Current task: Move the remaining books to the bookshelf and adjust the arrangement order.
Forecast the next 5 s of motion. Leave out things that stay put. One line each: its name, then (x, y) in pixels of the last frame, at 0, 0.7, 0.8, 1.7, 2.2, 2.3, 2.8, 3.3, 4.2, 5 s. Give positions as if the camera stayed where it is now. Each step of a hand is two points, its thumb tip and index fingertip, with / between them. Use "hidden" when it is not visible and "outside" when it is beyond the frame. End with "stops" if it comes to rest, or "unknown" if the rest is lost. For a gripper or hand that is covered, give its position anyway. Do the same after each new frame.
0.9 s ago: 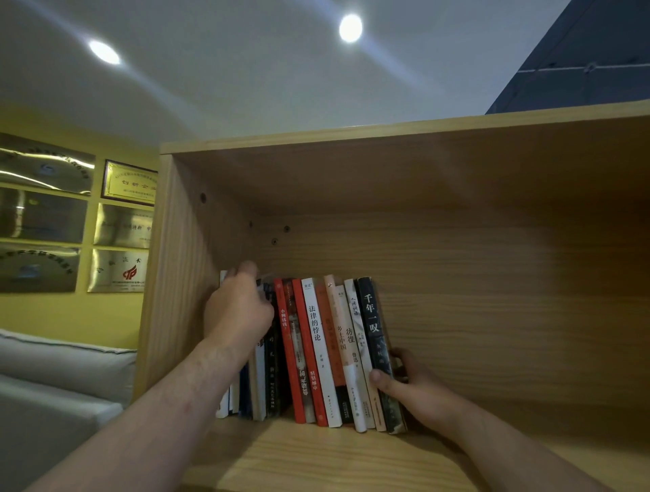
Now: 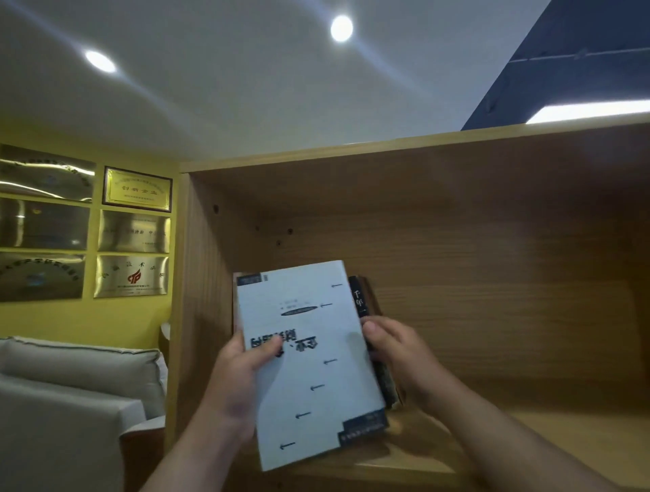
pale blue paperback with arrows: (308, 363) (399, 350) (402, 357) (436, 295) (393, 341) (388, 343) stops
white book with blue band: (250, 338) (250, 338) (250, 338) (250, 338) (250, 338) (250, 338) (250, 338) (257, 332) (260, 322) (461, 314)
row of assorted books: (368, 340) (368, 340) (368, 340) (368, 340) (368, 340) (368, 340) (320, 343) (331, 346) (331, 346) (321, 342)
left hand: (283, 339)/(286, 322) (375, 325)/(378, 311) (375, 333)/(376, 313) (358, 329)/(337, 299) (375, 348)/(326, 287) (354, 337)/(287, 290) (315, 323)/(294, 295) (268, 330)/(255, 313) (213, 309)/(223, 306) (304, 341)/(272, 341)
right hand: (355, 327)/(350, 326) (448, 314)/(431, 277) (450, 311)/(451, 272) (483, 321)/(483, 318) (381, 341)/(380, 338) (380, 344)/(374, 356) (380, 343)/(375, 364) (385, 346)/(376, 360) (386, 341)/(379, 346) (458, 320)/(464, 316)

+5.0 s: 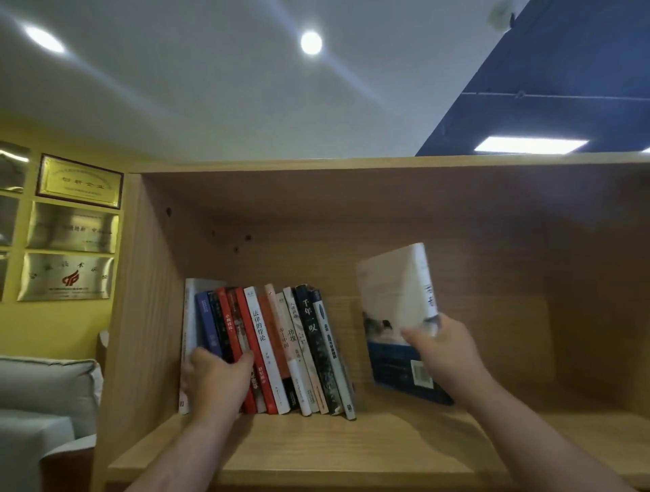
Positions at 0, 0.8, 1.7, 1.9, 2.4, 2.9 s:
pale blue paperback with arrows: (334, 353) (322, 353) (315, 351) stops
white book with blue band: (404, 323) (330, 349) (323, 348) stops
row of assorted books: (274, 350) (270, 348) (257, 349) stops
left hand: (256, 349)/(224, 349) (261, 347)/(241, 324) (229, 356)/(179, 315) (227, 365)/(178, 330) (246, 385)/(223, 304) (266, 410)/(269, 331)
right hand: (402, 328)/(408, 325) (319, 391)/(320, 350) (309, 384)/(314, 348) (307, 386)/(311, 349) (305, 382)/(309, 354) (298, 385)/(322, 326)

